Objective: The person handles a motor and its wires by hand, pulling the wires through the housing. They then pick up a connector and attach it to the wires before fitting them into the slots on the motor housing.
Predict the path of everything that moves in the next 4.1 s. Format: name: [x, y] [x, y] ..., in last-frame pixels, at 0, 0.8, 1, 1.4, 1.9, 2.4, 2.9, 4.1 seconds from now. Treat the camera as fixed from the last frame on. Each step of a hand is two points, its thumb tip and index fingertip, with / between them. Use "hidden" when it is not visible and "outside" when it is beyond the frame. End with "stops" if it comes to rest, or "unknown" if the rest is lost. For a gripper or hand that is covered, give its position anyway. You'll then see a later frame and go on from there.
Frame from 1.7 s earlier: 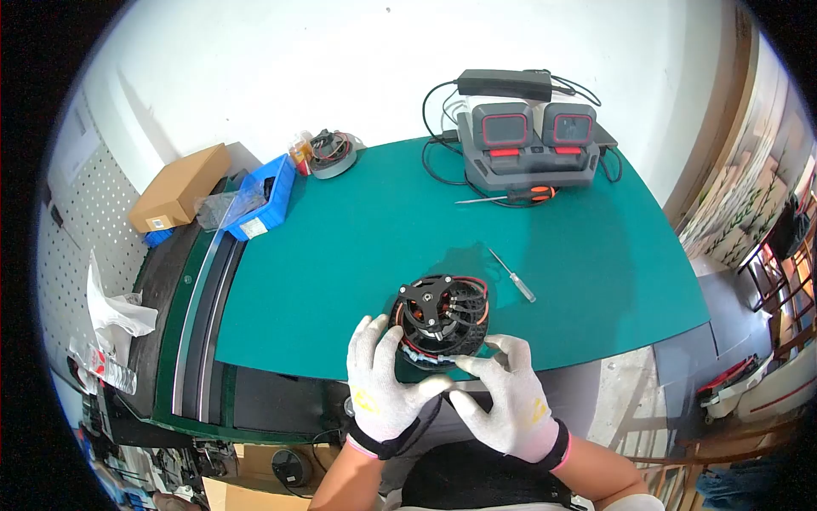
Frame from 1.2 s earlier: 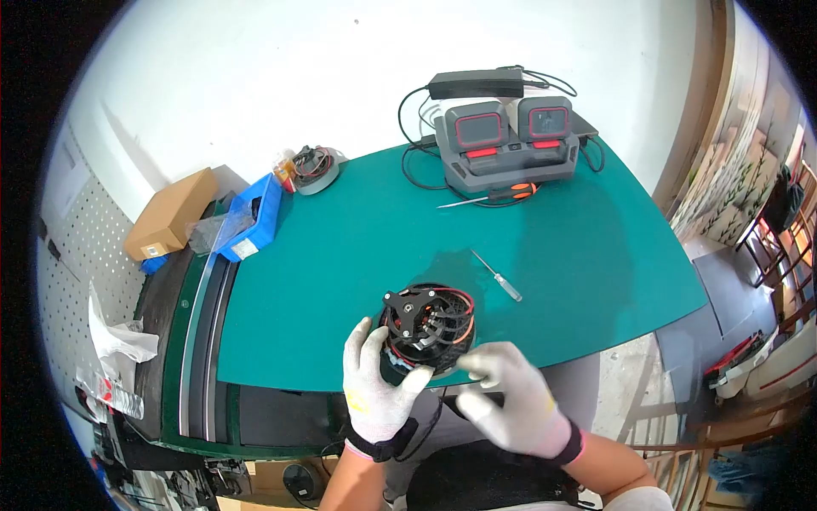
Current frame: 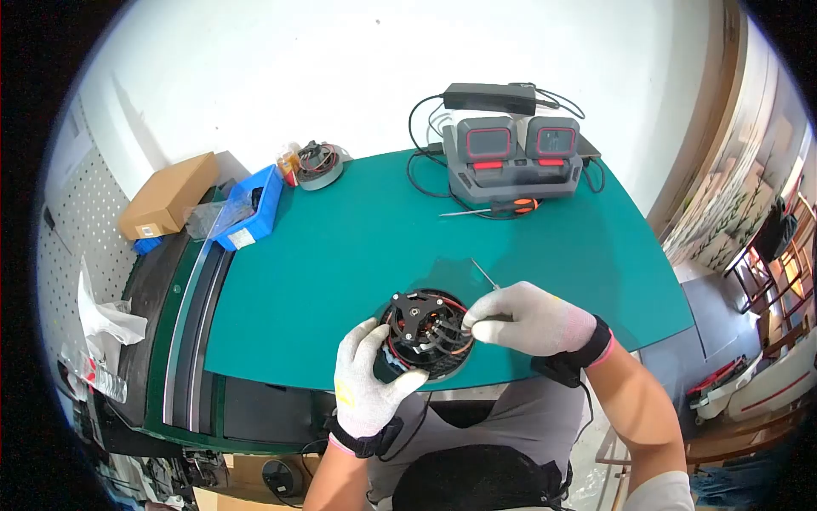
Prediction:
right hand: [480, 327]/[469, 322] [465, 366]/[463, 359] [456, 370]/[460, 361] [454, 380]/[470, 369] [440, 375]/[466, 378] [444, 368]/[463, 368] [452, 365]/[465, 373] [468, 359]/[471, 357]

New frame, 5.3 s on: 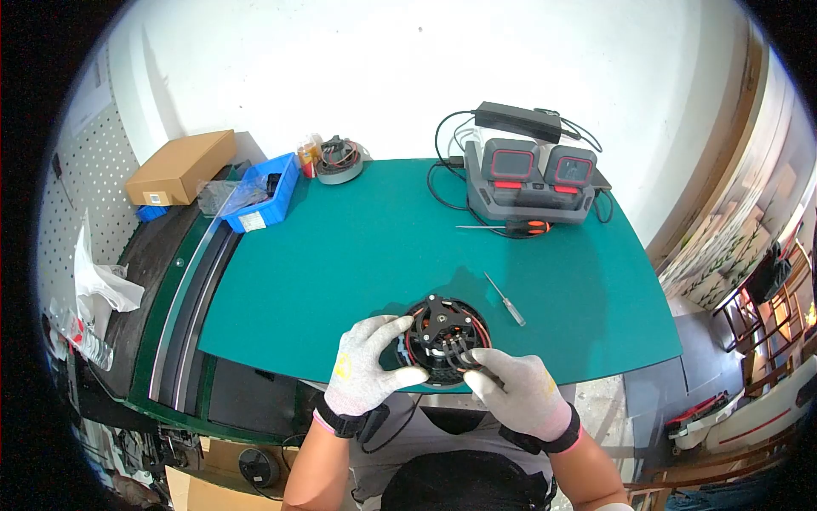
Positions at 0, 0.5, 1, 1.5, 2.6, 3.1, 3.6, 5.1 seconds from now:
black round motor with red wires: [443, 340] [444, 341] [445, 340] [444, 340] [445, 339] [446, 340] [438, 334] [415, 328]
right hand: [467, 384]/[471, 355] [503, 354]/[500, 325] [496, 365]/[480, 353] [487, 365]/[485, 361] [488, 366]/[477, 360] [500, 335]/[490, 328] [456, 409]/[460, 370] [446, 388]/[436, 365]

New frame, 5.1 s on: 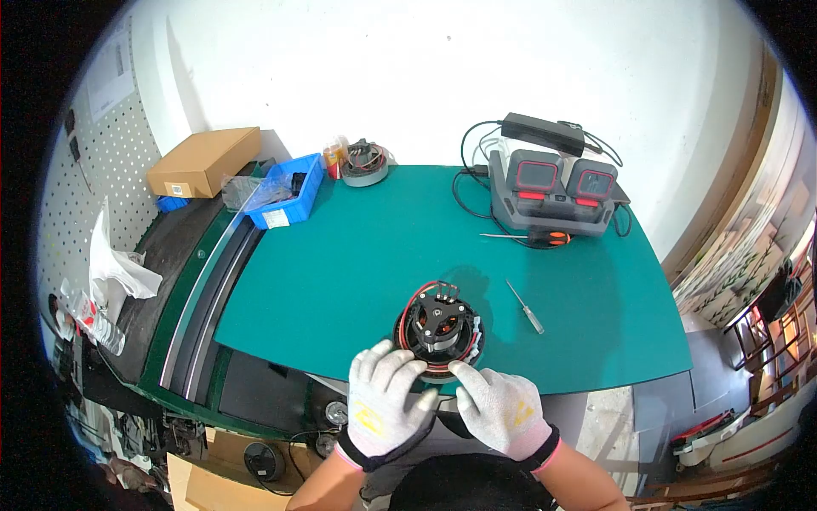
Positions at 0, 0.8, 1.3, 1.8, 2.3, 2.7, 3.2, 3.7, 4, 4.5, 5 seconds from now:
black round motor with red wires: [438, 331] [432, 332] [420, 334] [420, 336] [420, 336] [419, 334] [418, 335] [420, 333] [420, 332] [414, 333] [408, 334]
left hand: [432, 393]/[422, 365] [430, 385]/[423, 366] [438, 398]/[444, 376] [400, 389]/[398, 369] [418, 386]/[399, 365] [425, 386]/[410, 368] [413, 389]/[405, 371] [400, 386]/[394, 367] [408, 384]/[396, 362] [420, 383]/[405, 366] [426, 385]/[412, 369]
right hand: [465, 391]/[456, 368] [453, 395]/[445, 368] [451, 384]/[450, 362] [449, 381]/[451, 360] [449, 383]/[451, 361] [440, 392]/[433, 370] [437, 387]/[424, 373] [434, 384]/[423, 369] [435, 383]/[421, 370] [433, 393]/[425, 369] [434, 390]/[423, 370]

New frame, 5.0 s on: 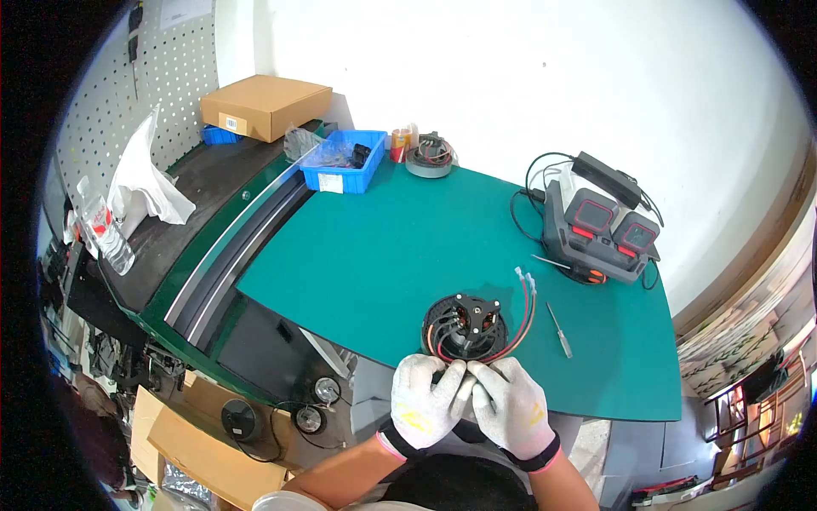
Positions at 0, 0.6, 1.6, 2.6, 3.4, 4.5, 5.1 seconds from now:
left hand: [466, 382]/[463, 365] [430, 363]/[423, 347] [427, 345]/[437, 325] [430, 361]/[437, 334] [422, 354]/[435, 345] [433, 353]/[441, 351] [434, 355]/[441, 345]
right hand: [477, 388]/[472, 367] [472, 385]/[472, 368] [468, 384]/[473, 373] [468, 387]/[471, 377] [468, 387]/[473, 377] [469, 387]/[473, 378] [471, 401]/[481, 384]

